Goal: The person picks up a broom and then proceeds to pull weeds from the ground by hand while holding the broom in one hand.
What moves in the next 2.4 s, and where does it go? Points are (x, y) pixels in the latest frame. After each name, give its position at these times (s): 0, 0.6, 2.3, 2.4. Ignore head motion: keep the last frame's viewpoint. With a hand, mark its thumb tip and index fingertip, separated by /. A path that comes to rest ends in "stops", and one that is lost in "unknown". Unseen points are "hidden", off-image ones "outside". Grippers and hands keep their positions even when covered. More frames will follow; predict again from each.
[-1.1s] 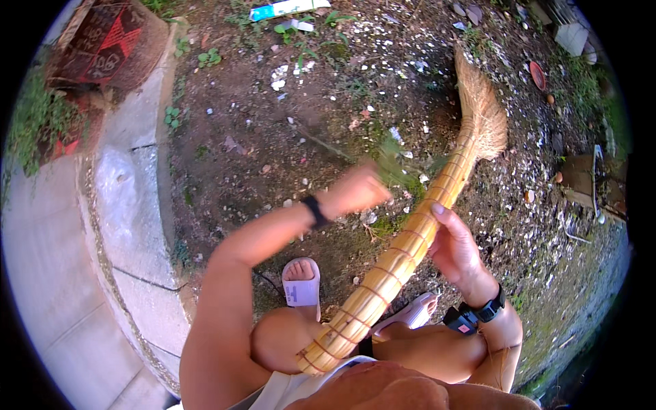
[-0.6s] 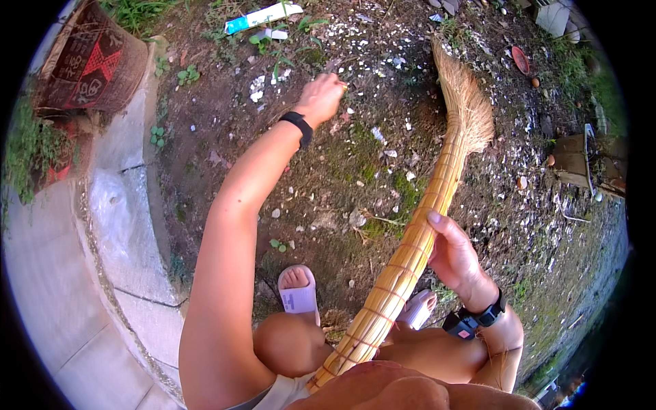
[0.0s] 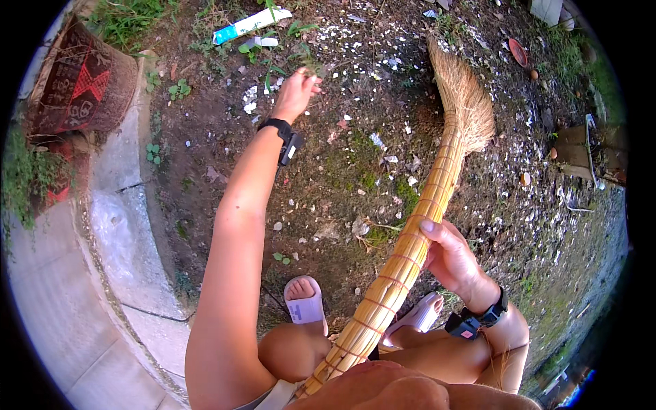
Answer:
green weed sprig: (306, 68) (303, 92) hidden hidden
left hand: (319, 82)/(319, 81) (296, 94)/(290, 86) (292, 63)/(290, 75) (298, 67)/(295, 77)
right hand: (426, 222)/(410, 222) (414, 213)/(399, 218) (410, 213)/(394, 215) (411, 212)/(395, 214)

